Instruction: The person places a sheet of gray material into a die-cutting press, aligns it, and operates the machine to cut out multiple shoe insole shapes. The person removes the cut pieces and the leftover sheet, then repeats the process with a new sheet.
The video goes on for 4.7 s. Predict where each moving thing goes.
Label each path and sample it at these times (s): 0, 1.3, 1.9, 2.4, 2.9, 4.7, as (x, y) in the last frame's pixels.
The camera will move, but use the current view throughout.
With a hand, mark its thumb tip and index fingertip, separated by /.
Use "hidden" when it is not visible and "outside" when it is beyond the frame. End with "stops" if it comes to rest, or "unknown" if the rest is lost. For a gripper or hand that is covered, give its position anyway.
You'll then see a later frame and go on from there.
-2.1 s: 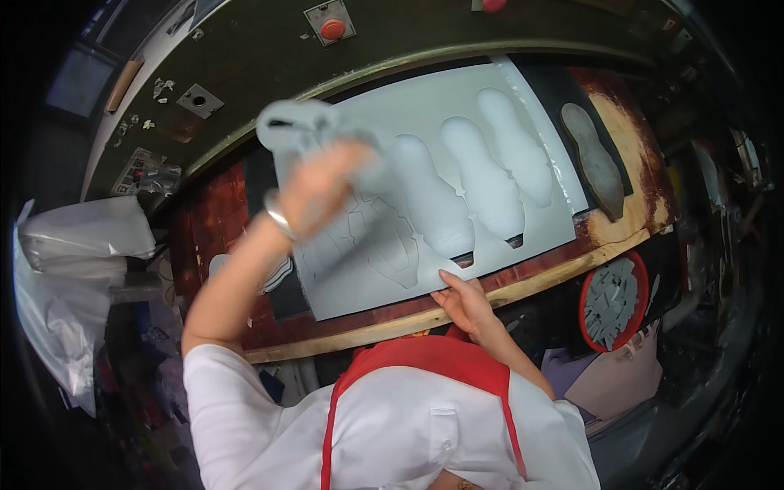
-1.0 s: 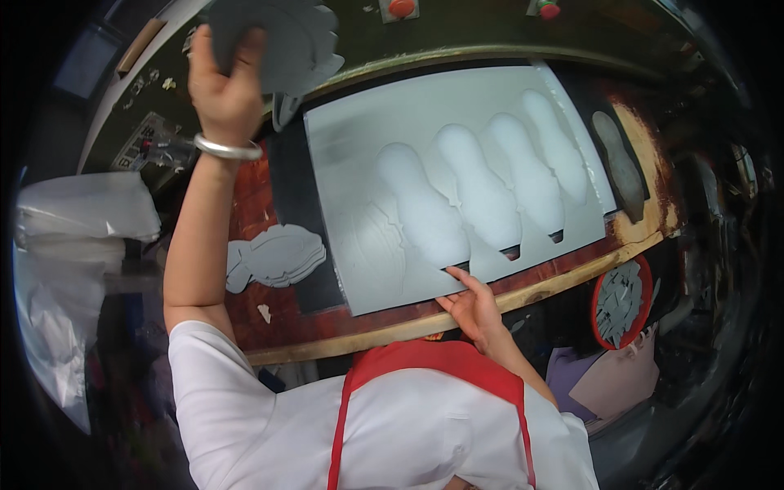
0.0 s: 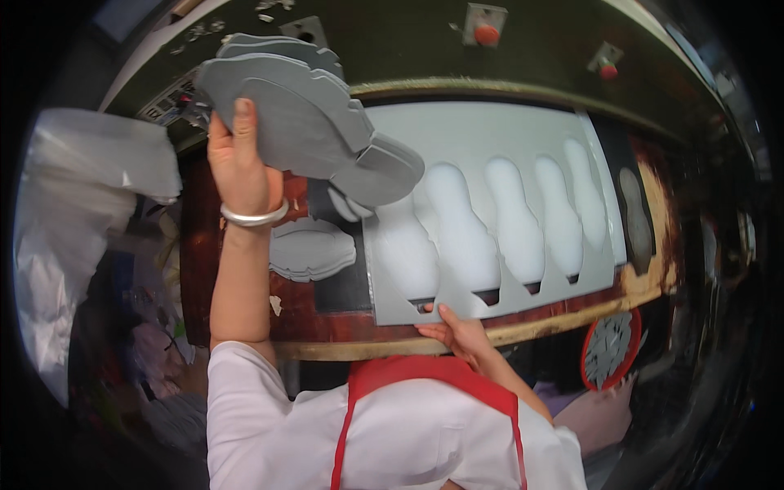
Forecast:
gray material sheet: (490, 208) (477, 199) (503, 183) stops
bunch of gray cut insoles: (306, 122) (301, 241) (279, 220) (315, 241) (337, 274) (136, 366)
left hand: (238, 105)/(244, 84) (350, 268)/(341, 236) (293, 228)/(264, 206) (260, 375)/(183, 319) (346, 450)/(267, 417) (172, 431)/(155, 430)
right hand: (439, 306)/(429, 304) (450, 313)/(441, 302) (434, 286)/(427, 271) (295, 362)/(285, 241) (373, 282)/(276, 273) (126, 419)/(116, 395)

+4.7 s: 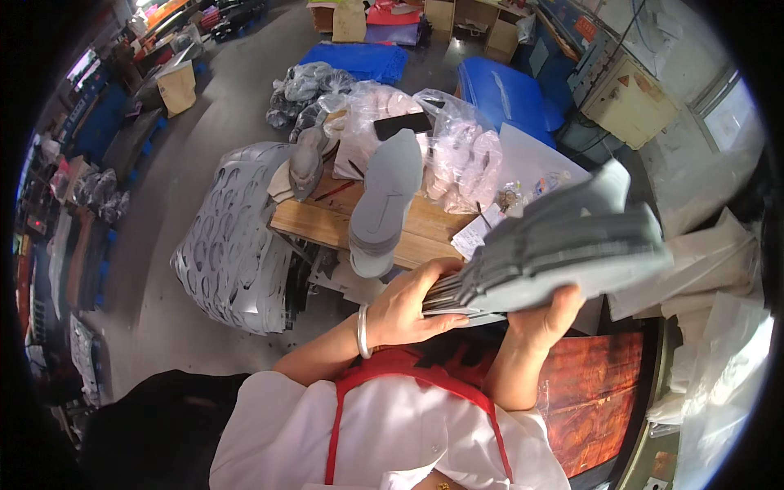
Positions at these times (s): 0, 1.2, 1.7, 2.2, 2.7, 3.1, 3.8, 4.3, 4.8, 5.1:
bunch of gray cut insoles: (551, 251) (405, 207) (396, 194) (388, 192) (390, 200) (401, 192) stops
left hand: (464, 320)/(460, 257) (380, 250)/(374, 189) (368, 231)/(373, 193) (363, 191)/(364, 168) (366, 237)/(361, 181) (343, 211)/(330, 174) outside outside outside outside/(538, 489)
right hand: (564, 288)/(569, 229) (416, 228)/(418, 220) (401, 244)/(401, 254) (395, 245)/(395, 257) (407, 226)/(426, 217) (412, 252)/(440, 239) outside outside outside outside

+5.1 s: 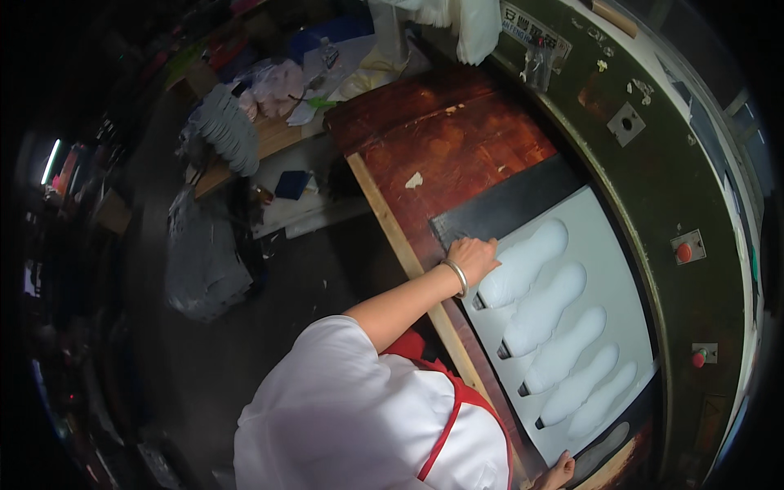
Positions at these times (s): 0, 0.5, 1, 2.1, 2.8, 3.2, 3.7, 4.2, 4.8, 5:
gray material sheet: (564, 318) (544, 332) (564, 341) (583, 319) (608, 312) (595, 315) (579, 337) (590, 339) (603, 306) (602, 307)
sole-shaped cutting die: (600, 451) (600, 451) (597, 446) (582, 254) (582, 254) (582, 254) (559, 257) (584, 309) (609, 291) (609, 291)
sliding wooden press table: (508, 257) (508, 257) (508, 257) (515, 306) (515, 316) (524, 318) (500, 331) (494, 327) (507, 317) (508, 317)
left hand: (495, 268)/(485, 252) (493, 260)/(486, 248) (509, 247)/(508, 230) (527, 254)/(537, 241) (552, 236)/(539, 233) (538, 241)/(528, 240) (477, 284)/(464, 282) (463, 296)/(450, 292) (546, 234)/(533, 231) (548, 227)/(536, 226)
right hand: (563, 455)/(563, 458) (567, 476)/(575, 481) (561, 459)/(585, 463) (591, 308)/(622, 319) (647, 370)/(664, 391) (601, 377)/(589, 389) (526, 285)/(578, 270) (549, 341)/(597, 327) (684, 362)/(690, 391) (659, 364)/(671, 390)

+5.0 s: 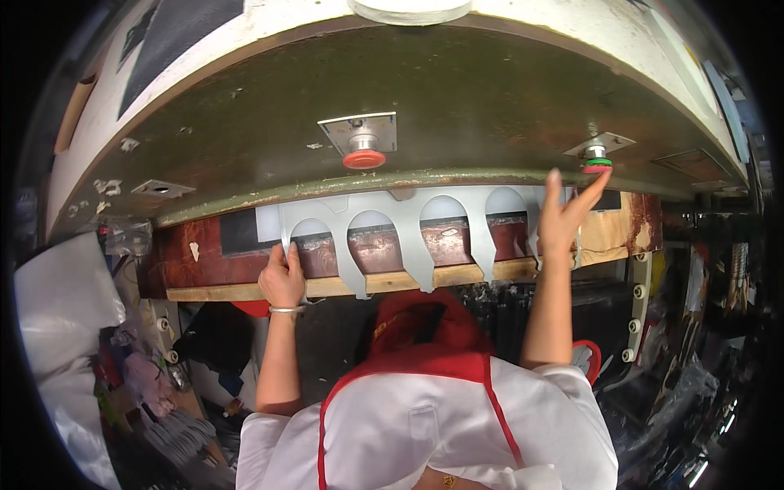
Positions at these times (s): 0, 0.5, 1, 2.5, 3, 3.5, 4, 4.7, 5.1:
gray material sheet: (410, 227) (415, 241) (453, 257) (416, 227) (430, 265) (415, 285) (416, 270) (409, 217) (421, 230)
sole-shaped cutting die: (402, 194) (402, 194) (392, 245) (445, 191) (445, 191) (482, 252) (504, 216) (501, 198) (499, 186)
sliding wooden press table: (398, 245) (402, 242) (406, 276) (410, 240) (412, 255) (409, 281) (414, 268) (414, 232) (409, 226)
left hand: (293, 246)/(290, 255) (296, 279)/(298, 286) (317, 362)/(319, 367) (282, 254)/(286, 267) (294, 322)/(300, 325) (317, 371)/(315, 377) (309, 335)/(306, 339) (278, 233)/(283, 247) (273, 263)/(283, 271)
right hand: (550, 178)/(600, 175) (491, 256)/(495, 266) (395, 316)/(418, 264) (502, 223)/(516, 219) (494, 281)/(517, 269) (486, 336)/(518, 291) (501, 263)/(551, 223) (532, 192)/(576, 181) (527, 236)/(526, 256)

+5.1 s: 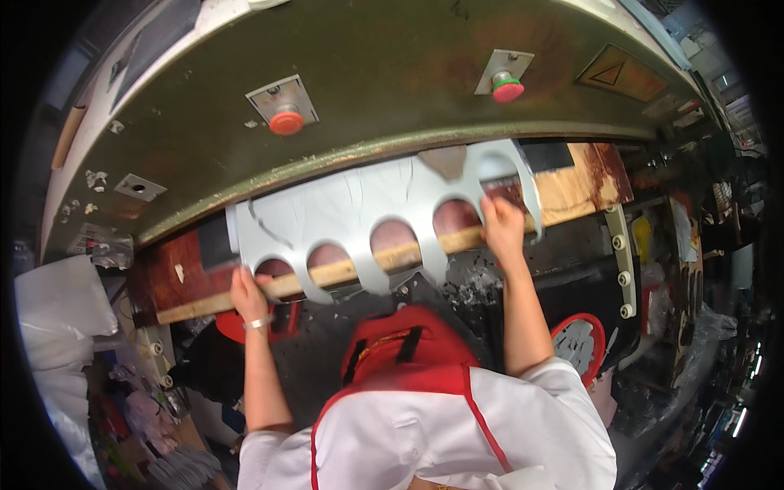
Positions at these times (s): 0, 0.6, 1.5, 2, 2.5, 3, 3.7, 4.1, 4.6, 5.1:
gray material sheet: (374, 214) (388, 271) (376, 294) (386, 293) (398, 286) (409, 306) (386, 298) (381, 308) (369, 308) (369, 308)
sole-shaped cutting die: (443, 162) (448, 257) (485, 206) (526, 231) (569, 264) stops
bunch of gray cut insoles: hidden hidden hidden hidden (457, 300) (389, 217) (395, 311) (219, 226) (348, 336) (146, 258)
sliding wooden press table: (380, 233) (393, 277) (380, 286) stops
left hand: (244, 268)/(255, 277) (261, 380)/(269, 390) (282, 387)/(288, 390) (277, 390)/(276, 388) (407, 336)/(417, 313) (396, 226)/(391, 201) (405, 357)/(426, 334) (164, 260)/(175, 247) (351, 379)/(374, 369) (111, 298)/(100, 282)
right hand: (482, 203)/(486, 224) (451, 318)/(472, 282) (487, 249)/(512, 211) (529, 275)/(556, 252) (489, 344)/(500, 343) (492, 355)/(500, 348) (464, 358)/(463, 363) (420, 387)/(426, 378) (407, 369)/(410, 373) (377, 396)/(377, 393)

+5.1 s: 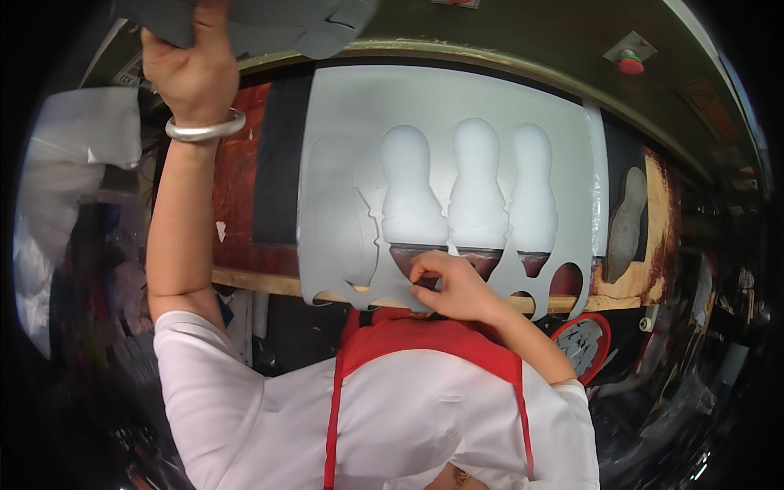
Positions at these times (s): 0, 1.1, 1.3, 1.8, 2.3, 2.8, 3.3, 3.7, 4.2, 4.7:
gray material sheet: (447, 184) (457, 176) (458, 177) (470, 196) (466, 182) (462, 176) (458, 150) (445, 140) (456, 113) (475, 89)
sole-shaped cutting die: (626, 224) (626, 224) (626, 224) (626, 224) (627, 218) (635, 219) (403, 131) stops
bunch of gray cut insoles: (257, 22) (181, 126) (248, 184) stops
sliding wooden press table: (435, 196) (435, 196) (435, 196) (435, 196) (435, 196) (435, 196) (435, 196) (408, 177) (423, 172) (407, 119)
left hand: (214, 11)/outside (159, 160)/(158, 136) (250, 220)/(262, 189) (317, 305)/(324, 294) (477, 193)/(479, 155) (358, 180)/(352, 148) (346, 189)/(335, 157) (343, 151)/(338, 121) (345, 136)/(334, 152) (373, 104)/(366, 114)
right hand: (418, 288)/(420, 284) (587, 265)/(598, 258) (589, 250)/(595, 247) (598, 309)/(600, 312) (605, 263)/(632, 238) (623, 260)/(642, 242) (394, 189)/(417, 146) (462, 113)/(503, 86) (617, 66)/(658, 89) (558, 133)/(562, 151)

